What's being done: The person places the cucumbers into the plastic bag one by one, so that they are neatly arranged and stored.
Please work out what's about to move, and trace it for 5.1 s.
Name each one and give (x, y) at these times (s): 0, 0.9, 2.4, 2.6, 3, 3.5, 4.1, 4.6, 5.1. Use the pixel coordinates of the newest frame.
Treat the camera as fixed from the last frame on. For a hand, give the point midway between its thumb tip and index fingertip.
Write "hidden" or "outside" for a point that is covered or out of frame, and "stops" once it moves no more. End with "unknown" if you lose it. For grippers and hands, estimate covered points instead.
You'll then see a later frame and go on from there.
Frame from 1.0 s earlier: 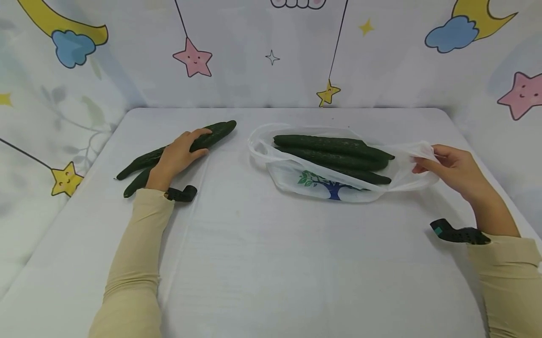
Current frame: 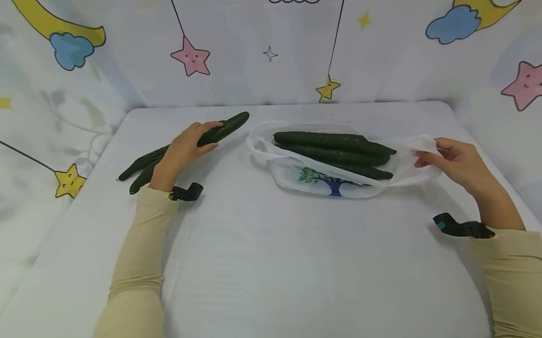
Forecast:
smooth dark green cucumber: (189, 148) (211, 134) (268, 145) (274, 145) (285, 143) (302, 146) (318, 147) (331, 152) (335, 155)
left hand: (219, 136) (245, 128) (312, 148) (317, 150) (325, 152) (338, 156) (353, 161) (367, 166) (369, 167)

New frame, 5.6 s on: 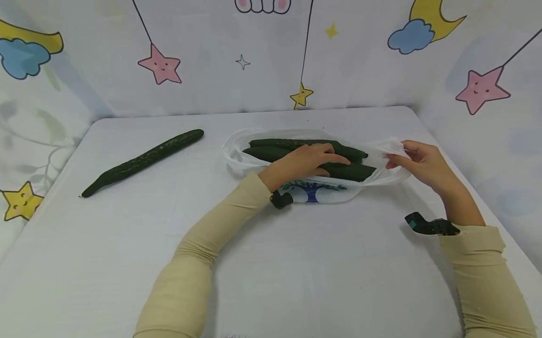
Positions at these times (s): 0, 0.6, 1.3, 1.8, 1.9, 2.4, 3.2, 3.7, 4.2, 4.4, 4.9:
left hand: (341, 170) (337, 165) (320, 163) (306, 163) (303, 164) (295, 165) (256, 142) (231, 135) (209, 133) (201, 136) (188, 137)

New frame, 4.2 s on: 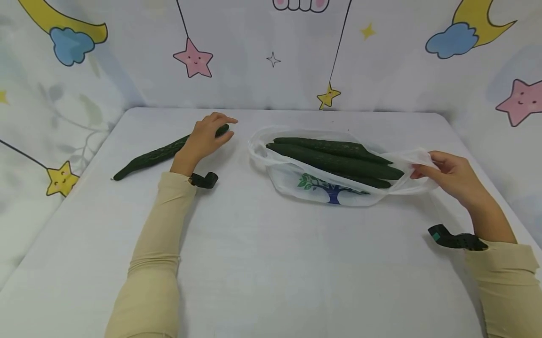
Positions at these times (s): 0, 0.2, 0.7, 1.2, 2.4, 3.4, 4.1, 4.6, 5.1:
bumpy dark green cucumber with curved tip: (170, 150) (170, 150) (171, 149) (172, 148) (177, 143) (189, 133) (201, 128) (211, 131) (232, 136)
left hand: (236, 128) (227, 131) (215, 131) (205, 134) (207, 130) (219, 124) (233, 122) (243, 126) (264, 134)

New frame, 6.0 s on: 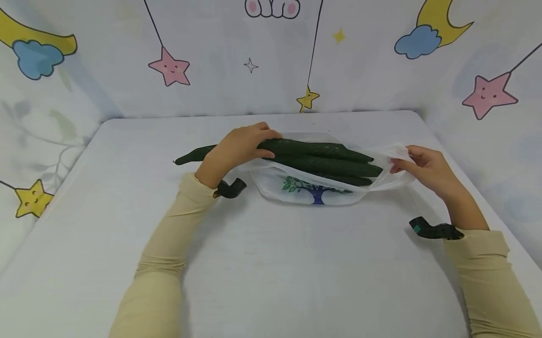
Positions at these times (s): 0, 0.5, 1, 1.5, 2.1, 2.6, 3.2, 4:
bumpy dark green cucumber with curved tip: (244, 148) (263, 148) (274, 147) (284, 146) (302, 147) (311, 148) stops
left hand: (278, 149) (298, 149) (309, 149) (321, 148) (340, 149) (350, 151) (350, 154) (335, 153)

